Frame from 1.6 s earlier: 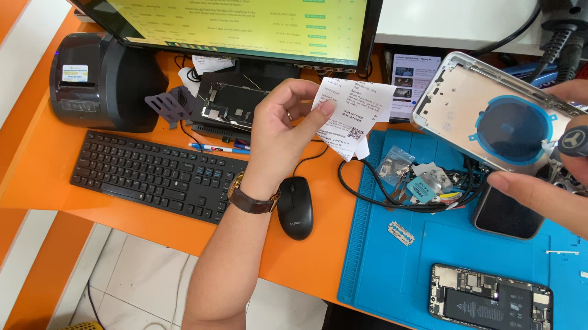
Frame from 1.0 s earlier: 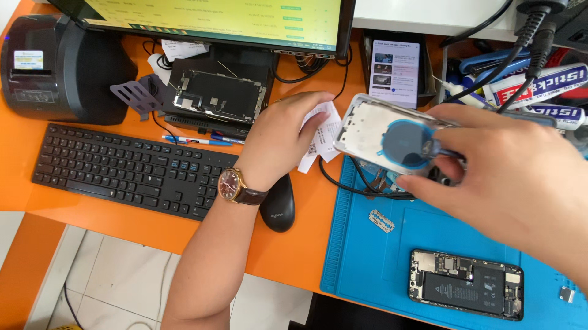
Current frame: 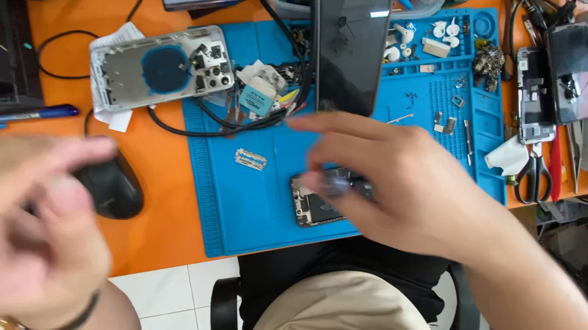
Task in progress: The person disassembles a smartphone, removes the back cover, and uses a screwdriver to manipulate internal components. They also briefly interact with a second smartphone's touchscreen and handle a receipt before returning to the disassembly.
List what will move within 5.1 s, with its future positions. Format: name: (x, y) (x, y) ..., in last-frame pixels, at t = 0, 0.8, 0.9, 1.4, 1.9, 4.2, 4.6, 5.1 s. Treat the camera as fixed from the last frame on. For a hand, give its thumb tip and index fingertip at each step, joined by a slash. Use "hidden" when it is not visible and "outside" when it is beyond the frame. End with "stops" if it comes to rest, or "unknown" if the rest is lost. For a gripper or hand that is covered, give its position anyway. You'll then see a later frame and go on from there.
precision screwdriver: (342, 185) (454, 191) (441, 176) (470, 203) (586, 168) hidden hidden hidden
opened black smartphone with exposed battery: (333, 196) (333, 196) (345, 185) (339, 195) (325, 197) (344, 190) (342, 191) (340, 192)
metal tweezers: (575, 154) (575, 154) (575, 154) (575, 154) (575, 154) (522, 234) (445, 239) (461, 232)
left hand: (71, 184)/(95, 146) (315, 226)/(304, 176) (314, 226)/(305, 170) (313, 236)/(301, 170) (298, 243)/(290, 178) (319, 229)/(308, 174) (315, 229)/(307, 178) (325, 234)/(316, 170)
right hand: (313, 178)/(319, 184) (427, 189)/(411, 175) (419, 178)/(404, 157) (471, 204)/(437, 210) (574, 178)/(571, 172) (548, 248)/(527, 246) (409, 245)/(418, 242) (441, 223)/(424, 244)

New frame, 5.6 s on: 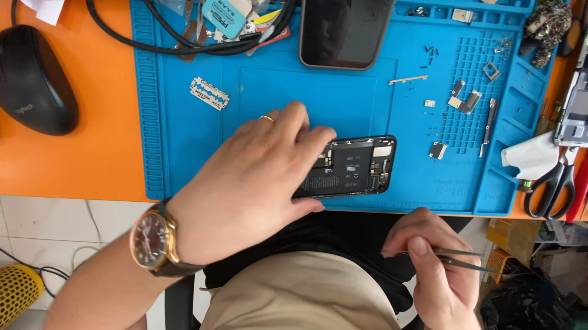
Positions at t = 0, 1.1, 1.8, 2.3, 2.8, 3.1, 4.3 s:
opened black smartphone with exposed battery: (333, 168) (340, 169) (326, 180) (340, 197) (347, 215) (349, 219) (346, 206)
metal tweezers: (446, 258) (428, 136) (452, 254) (430, 264) (430, 266) (425, 262) (440, 259)
left hand: (320, 213)/(327, 145) (171, 152)/(273, 86) (261, 196)/(347, 144) (280, 222)/(354, 174) (282, 233)/(363, 202) (285, 241)/(362, 208) (282, 217)/(359, 175)
right hand: (418, 241)/(389, 253) (399, 147)/(380, 147) (380, 209)/(391, 203) (370, 208)/(379, 201) (376, 219)/(387, 225) (383, 221)/(390, 225) (382, 216)/(391, 222)

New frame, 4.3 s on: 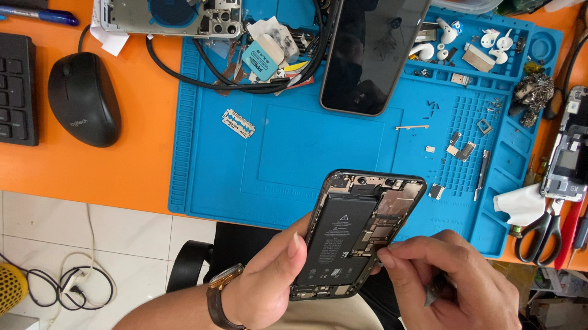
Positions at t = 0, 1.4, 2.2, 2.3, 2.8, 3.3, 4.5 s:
opened black smartphone with exposed battery: (354, 235) (354, 238) (364, 229) (365, 229) (365, 237) (345, 225) (294, 193)
metal tweezers: (434, 290) (446, 307) (403, 299) (398, 293) (412, 301) (434, 300) (472, 287)
left hand: (302, 239)/(365, 208) (307, 240)/(372, 211) (317, 264)/(375, 212) (319, 266)/(374, 212) (316, 263)/(381, 220) (297, 222)/(357, 198) (246, 196)/(312, 149)
right hand: (384, 247)/(392, 253) (391, 272)/(390, 267) (365, 252)/(368, 257) (364, 253)/(369, 258) (370, 261)/(372, 275) (391, 276)/(392, 256) (436, 282)/(418, 267)

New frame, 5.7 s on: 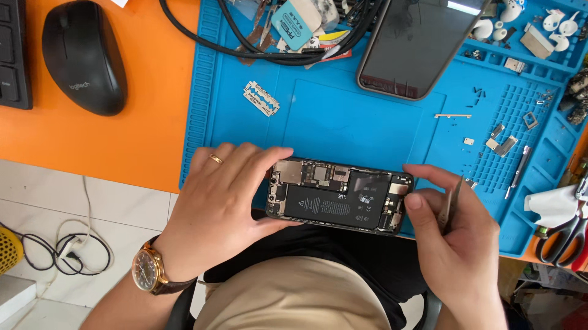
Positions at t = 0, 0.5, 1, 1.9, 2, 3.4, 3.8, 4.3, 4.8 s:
opened black smartphone with exposed battery: (339, 196) (331, 192) (324, 192) (338, 199) stops
metal tweezers: (450, 207) (433, 210) (449, 274) (413, 226) (413, 218) (409, 212) (408, 212) (405, 211) (403, 212)
left hand: (298, 231)/(287, 157) (302, 232)/(282, 162) (271, 325)/(279, 217) (299, 313)/(290, 216) (301, 306)/(291, 216) (303, 304)/(295, 220) stops
right hand: (413, 200)/(410, 174) (411, 199)/(411, 174) (463, 271)/(437, 264) (365, 240)/(412, 177) (367, 241)/(408, 168) (364, 240)/(399, 168) stops

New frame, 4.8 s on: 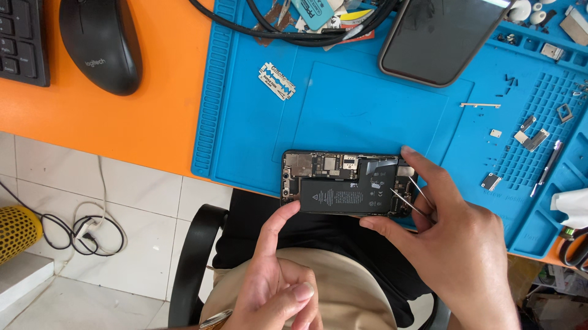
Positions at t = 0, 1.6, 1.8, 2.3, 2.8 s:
opened black smartphone with exposed battery: (348, 183) (346, 179) (349, 178) (330, 178) (324, 182)
left hand: (312, 289)/(301, 206) outside/(317, 213) (328, 305)/(300, 203) (317, 309)/(296, 196) (280, 318)/(296, 198)

